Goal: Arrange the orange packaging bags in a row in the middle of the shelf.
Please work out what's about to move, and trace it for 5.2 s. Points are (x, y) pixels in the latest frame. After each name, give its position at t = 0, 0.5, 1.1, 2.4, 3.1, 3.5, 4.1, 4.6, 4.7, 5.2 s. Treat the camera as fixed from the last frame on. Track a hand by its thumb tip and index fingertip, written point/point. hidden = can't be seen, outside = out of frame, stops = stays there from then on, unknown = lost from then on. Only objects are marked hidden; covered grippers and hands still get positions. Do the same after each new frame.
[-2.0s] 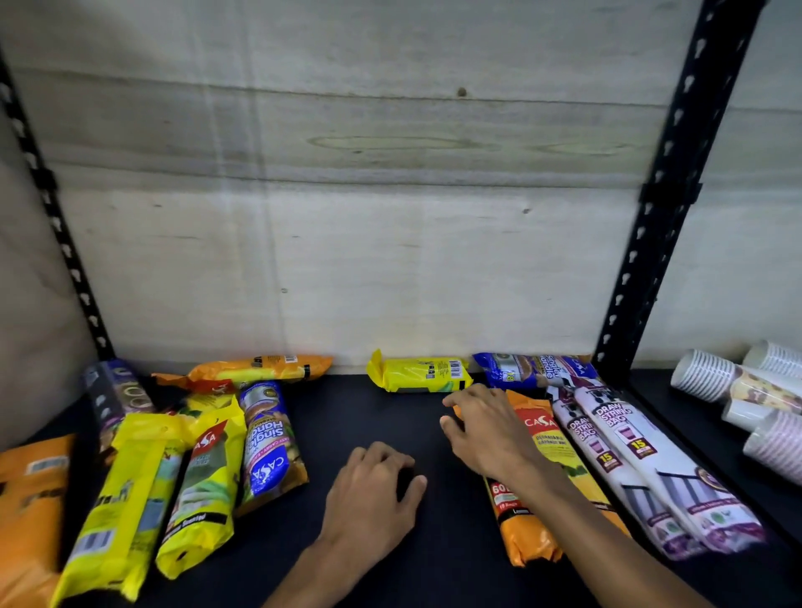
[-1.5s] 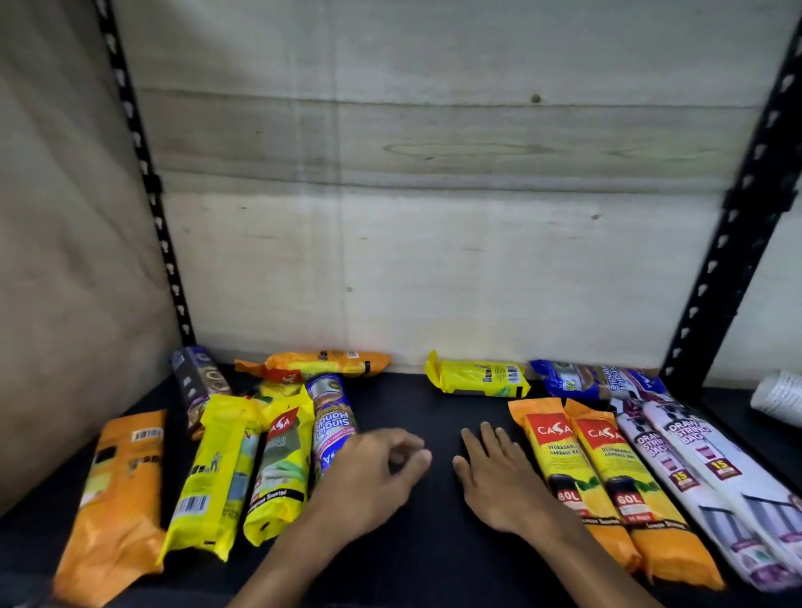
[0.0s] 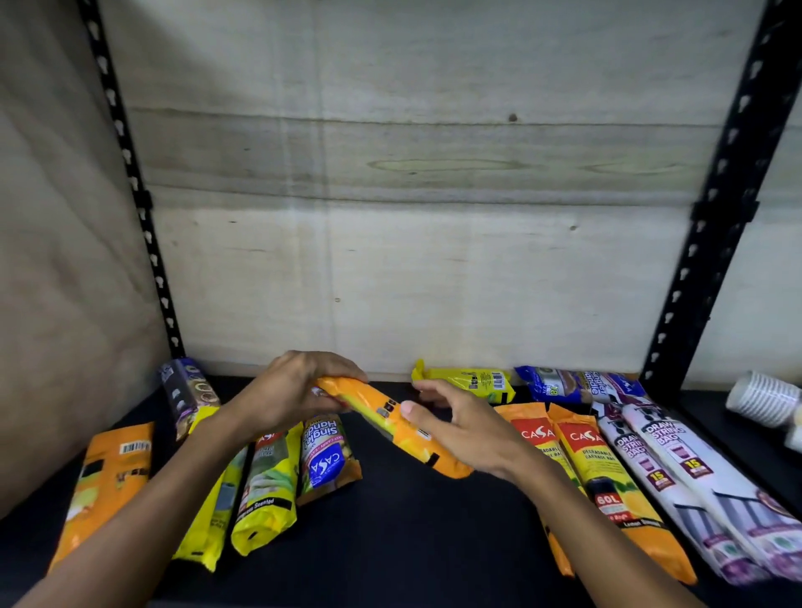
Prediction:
orange garbage bag pack: (395, 424) (425, 440) (549, 417) (604, 482) stops
orange garbage bag pack: (107, 486) (107, 486) (107, 486) (107, 486) (107, 486) (110, 516) (126, 461) (243, 414) (285, 420) (388, 446)
left hand: (349, 411)/(369, 378) (378, 419)/(393, 358) (468, 493)/(437, 438) (457, 516)/(445, 477) (241, 430)/(236, 433) (160, 485)/(123, 465) (142, 460)/(123, 432) (267, 408)/(258, 379) (304, 421)/(299, 386) (420, 420)/(416, 413)
right hand: (403, 403)/(409, 377) (415, 440)/(428, 391) (554, 393)/(526, 413) (474, 452)/(487, 423) (410, 468)/(427, 439) (409, 470)/(424, 440) (409, 469)/(424, 440) (370, 436)/(387, 371) (370, 438)/(385, 364) (429, 456)/(432, 412)

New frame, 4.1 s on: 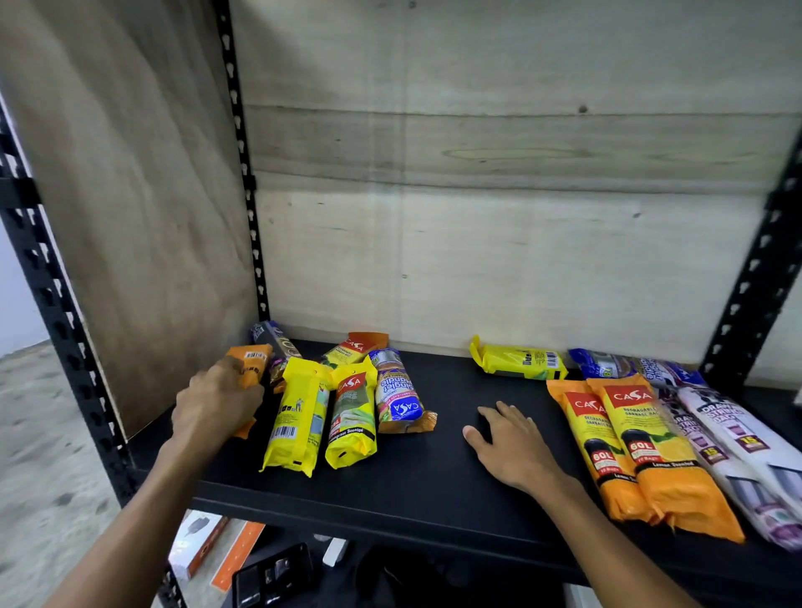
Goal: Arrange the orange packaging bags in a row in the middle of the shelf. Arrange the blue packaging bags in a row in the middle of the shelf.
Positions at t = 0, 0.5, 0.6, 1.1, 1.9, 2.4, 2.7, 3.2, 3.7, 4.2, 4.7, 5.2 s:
orange garbage bag pack: (244, 386) (342, 350) (375, 358) (454, 386) (528, 416) (529, 437) (531, 438) (532, 438) (534, 446) (535, 445) (547, 440) (547, 440)
left hand: (255, 387)/(239, 366) (361, 349)/(351, 327) (391, 360)/(384, 335) (493, 362)/(486, 360) (539, 385)/(516, 366) (537, 408)/(528, 400) (540, 411)/(518, 393) (537, 408)/(526, 379) (516, 383)/(508, 397) (514, 380)/(510, 385) (389, 378)/(375, 368) (372, 385)/(366, 363)
right hand: (467, 424)/(481, 403) (439, 385)/(455, 332) (440, 386)/(455, 325) (493, 403)/(495, 368) (539, 425)/(546, 424) (525, 463)/(553, 433) (534, 459)/(554, 433) (541, 467)/(546, 434) (540, 473)/(547, 433) (541, 470)/(550, 431) (429, 388)/(456, 393) (384, 382)/(406, 384)

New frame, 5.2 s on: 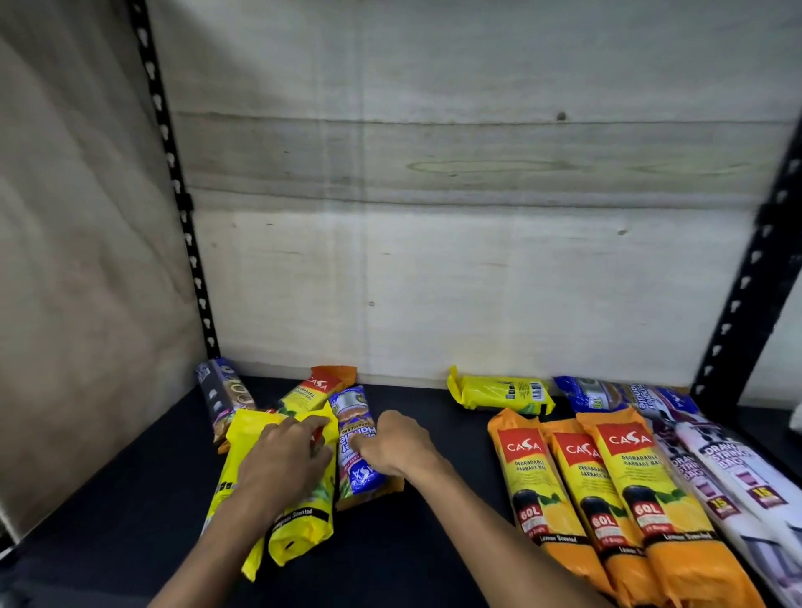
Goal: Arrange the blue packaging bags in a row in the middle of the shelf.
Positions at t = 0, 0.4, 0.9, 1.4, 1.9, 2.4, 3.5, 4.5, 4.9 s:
orange garbage bag pack: (309, 392) (309, 392) (309, 392) (314, 389) (316, 384) (324, 355) (382, 334) (536, 449) (555, 465)
blue garbage bag pack: (360, 445) (399, 447) (431, 431) (426, 429) (425, 430) (419, 426) hidden (397, 404) (397, 404)
left hand: (333, 441)/(328, 411) (341, 440)/(336, 411) (343, 414)/(333, 411) (327, 402)/(298, 381) (331, 399)/(310, 366) (348, 353)/(323, 315) (413, 310)/(365, 285) (523, 373)/(514, 382) (544, 394)/(528, 407)
right hand: (348, 437)/(375, 432) (394, 435)/(417, 429) (427, 419)/(449, 417) (409, 431)/(443, 418) (410, 430)/(443, 419) (409, 435)/(436, 415) (367, 384)/(380, 375) (530, 515)/(570, 433) (553, 524)/(593, 463)

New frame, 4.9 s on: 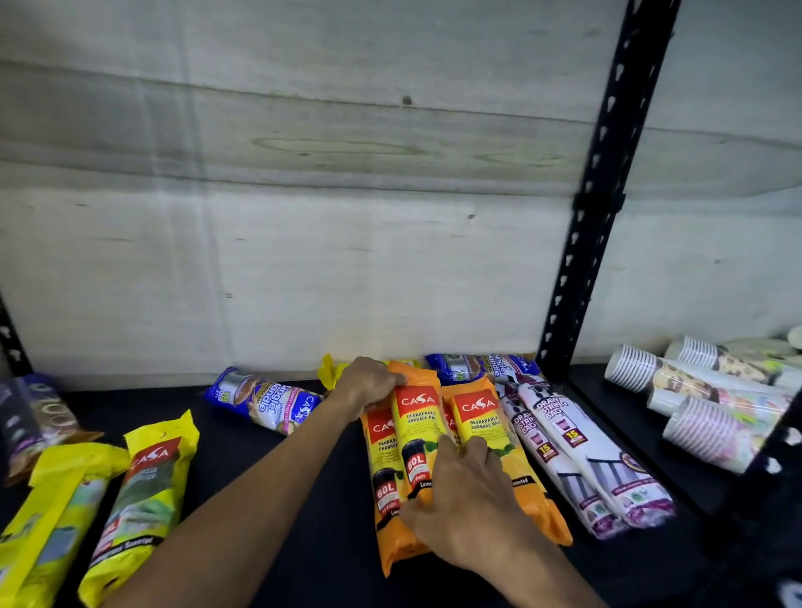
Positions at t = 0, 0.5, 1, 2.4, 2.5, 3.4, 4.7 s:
orange garbage bag pack: (422, 439) (432, 461) stops
blue garbage bag pack: (482, 369) (482, 369) (482, 369) (486, 367) (485, 367) (486, 360) (331, 403)
left hand: (409, 374)/(395, 388) (391, 388)/(369, 386) (397, 448)/(381, 418) (453, 344)/(434, 356) (457, 344)/(436, 354) (457, 348)/(447, 351) (329, 421)/(328, 397)
right hand: (399, 498)/(442, 433) (433, 430)/(467, 404) (479, 428)/(491, 404) (517, 346)/(533, 365) (518, 348)/(532, 364) (504, 342)/(514, 355) (342, 352)/(346, 334)

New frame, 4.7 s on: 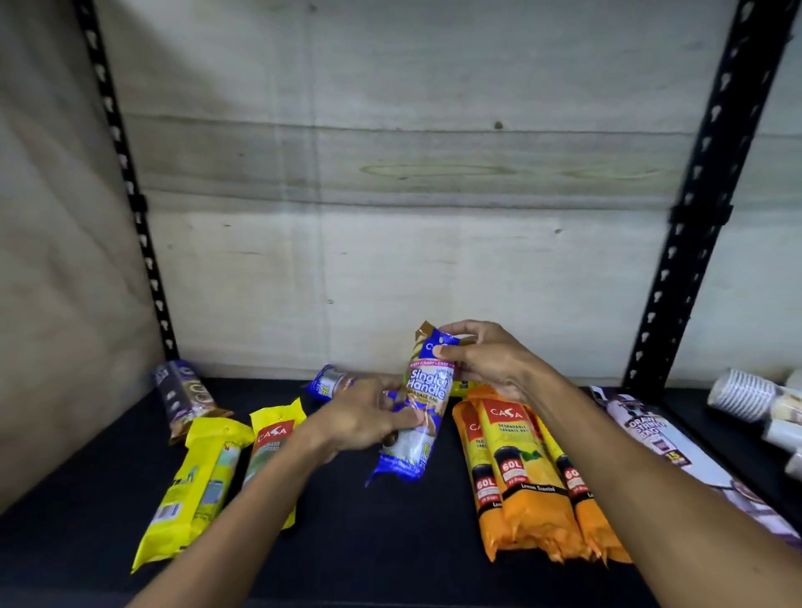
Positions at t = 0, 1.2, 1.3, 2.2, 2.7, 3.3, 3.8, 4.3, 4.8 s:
blue garbage bag pack: (348, 385) (348, 385) (348, 385) (360, 387) (369, 332) (377, 403) (373, 456) (377, 462) (380, 468)
blue garbage bag pack: (421, 401) (434, 480) (433, 481) (441, 482) stops
left hand: (424, 415)/(421, 394) (427, 472)/(411, 443) (406, 446)/(395, 435) (339, 399)/(355, 366) (355, 359)/(349, 327) (398, 409)/(373, 400) (397, 460)/(366, 445) (390, 460)/(372, 450) (395, 457)/(369, 455)
right hand: (434, 354)/(436, 339) (429, 424)/(432, 408) (423, 417)/(433, 402) (368, 400)/(380, 378) (384, 331)/(380, 287) (394, 360)/(405, 324) (384, 406)/(389, 386) (391, 394)/(392, 400) (404, 397)/(409, 410)

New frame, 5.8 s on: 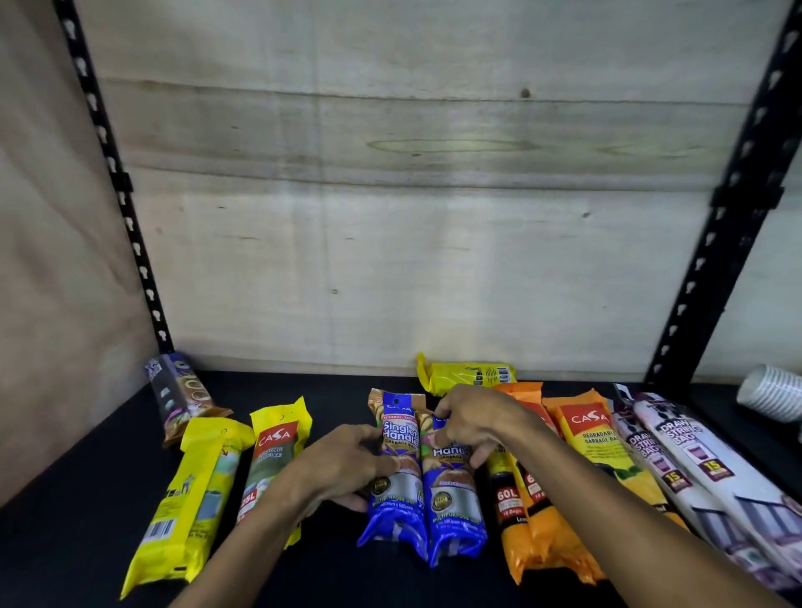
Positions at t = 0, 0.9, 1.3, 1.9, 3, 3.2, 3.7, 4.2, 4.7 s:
blue garbage bag pack: (180, 395) (183, 401) (186, 400) (189, 396) (350, 404) (399, 411) (421, 389) (388, 341) (405, 407)
left hand: (407, 457)/(397, 436) (201, 374)/(179, 386) (216, 390)/(183, 377) (211, 388)/(187, 372) (374, 376)/(362, 345) (406, 394)/(401, 363) (397, 378)/(406, 378) (343, 290)/(341, 295) (394, 330)/(386, 338)
right hand: (427, 444)/(440, 420) (404, 424)/(438, 415) (404, 423)/(438, 417) (405, 424)/(439, 415) (417, 374)/(436, 411) (425, 346)/(410, 381) (456, 332)/(451, 350) (430, 367)/(427, 376) (404, 434)/(417, 460)

